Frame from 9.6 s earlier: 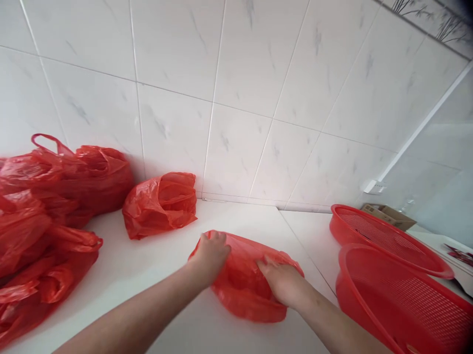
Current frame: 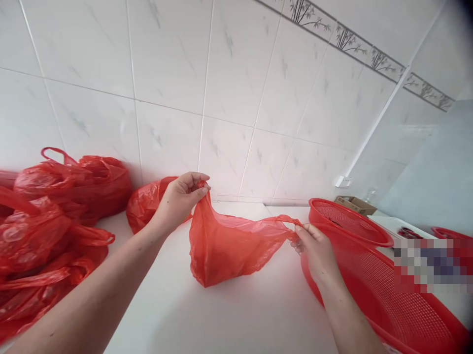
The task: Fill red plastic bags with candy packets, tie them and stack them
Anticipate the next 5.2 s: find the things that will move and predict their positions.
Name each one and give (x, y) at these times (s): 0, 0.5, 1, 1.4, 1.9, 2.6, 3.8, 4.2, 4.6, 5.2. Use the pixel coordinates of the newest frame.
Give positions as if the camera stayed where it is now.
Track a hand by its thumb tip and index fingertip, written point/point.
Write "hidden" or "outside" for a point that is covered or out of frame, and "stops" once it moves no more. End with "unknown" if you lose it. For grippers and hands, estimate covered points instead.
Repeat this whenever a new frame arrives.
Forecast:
red plastic bag: (229, 246) (219, 255) (244, 234) (236, 239) (237, 241) (236, 250) (238, 259) (238, 257) (239, 261) (242, 262)
left hand: (210, 188)/(210, 180) (173, 265)/(164, 235) (235, 224)/(233, 233) (232, 224)/(234, 214) (220, 213)/(226, 217) (223, 222)/(223, 224) (237, 232)/(231, 221) (227, 224)/(231, 226) (233, 232)/(232, 232) (229, 243)/(234, 246)
right hand: (297, 225)/(298, 235) (259, 269)/(260, 245) (249, 248)/(249, 236) (249, 233)/(246, 223) (260, 205)/(264, 222) (243, 219)/(241, 223) (231, 230)/(231, 233) (238, 227)/(228, 229) (236, 237)/(233, 235) (239, 235)/(233, 231)

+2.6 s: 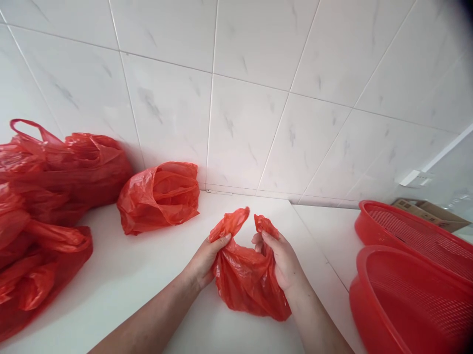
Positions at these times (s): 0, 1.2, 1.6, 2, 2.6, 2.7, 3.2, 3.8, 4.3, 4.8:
red plastic bag: (250, 277) (251, 294) (253, 292) (254, 294) (258, 296) (258, 296) (258, 297) (257, 296) (258, 290) (274, 280)
left hand: (232, 234)/(233, 235) (253, 257)/(245, 231) (238, 238)/(245, 238) (247, 251)/(244, 249) (241, 265)/(246, 272) (237, 266)/(245, 273) (236, 268)/(243, 277) (231, 269)/(242, 272) (228, 264)/(238, 265) (246, 291)/(246, 311)
right hand: (264, 231)/(260, 237) (244, 245)/(244, 249) (255, 247)/(240, 245) (251, 253)/(247, 249) (256, 252)/(247, 244) (256, 253)/(247, 241) (254, 255)/(247, 249) (248, 257)/(242, 245) (265, 244)/(257, 242) (288, 239)/(287, 235)

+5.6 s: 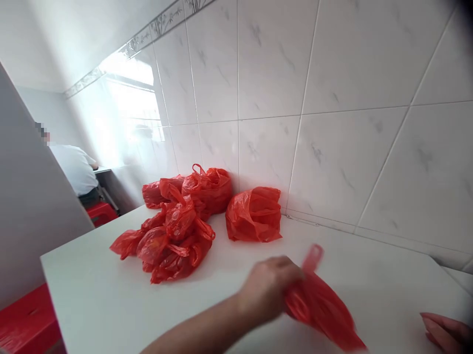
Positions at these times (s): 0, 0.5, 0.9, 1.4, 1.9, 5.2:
red plastic bag: (321, 307) (184, 214) (218, 222) stops
left hand: (295, 291)/(303, 286) (182, 220)/(173, 215) unknown

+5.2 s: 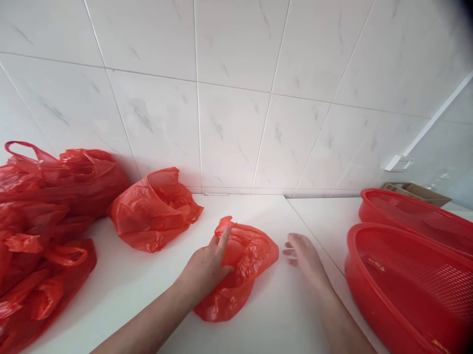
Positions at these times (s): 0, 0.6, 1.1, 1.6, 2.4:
red plastic bag: (236, 267) (223, 295) (237, 264) (244, 265) (264, 265)
right hand: (289, 238)/(285, 242) (235, 315)/(246, 314) (265, 263)/(260, 271) (283, 279)/(283, 281) (252, 284)/(246, 263)

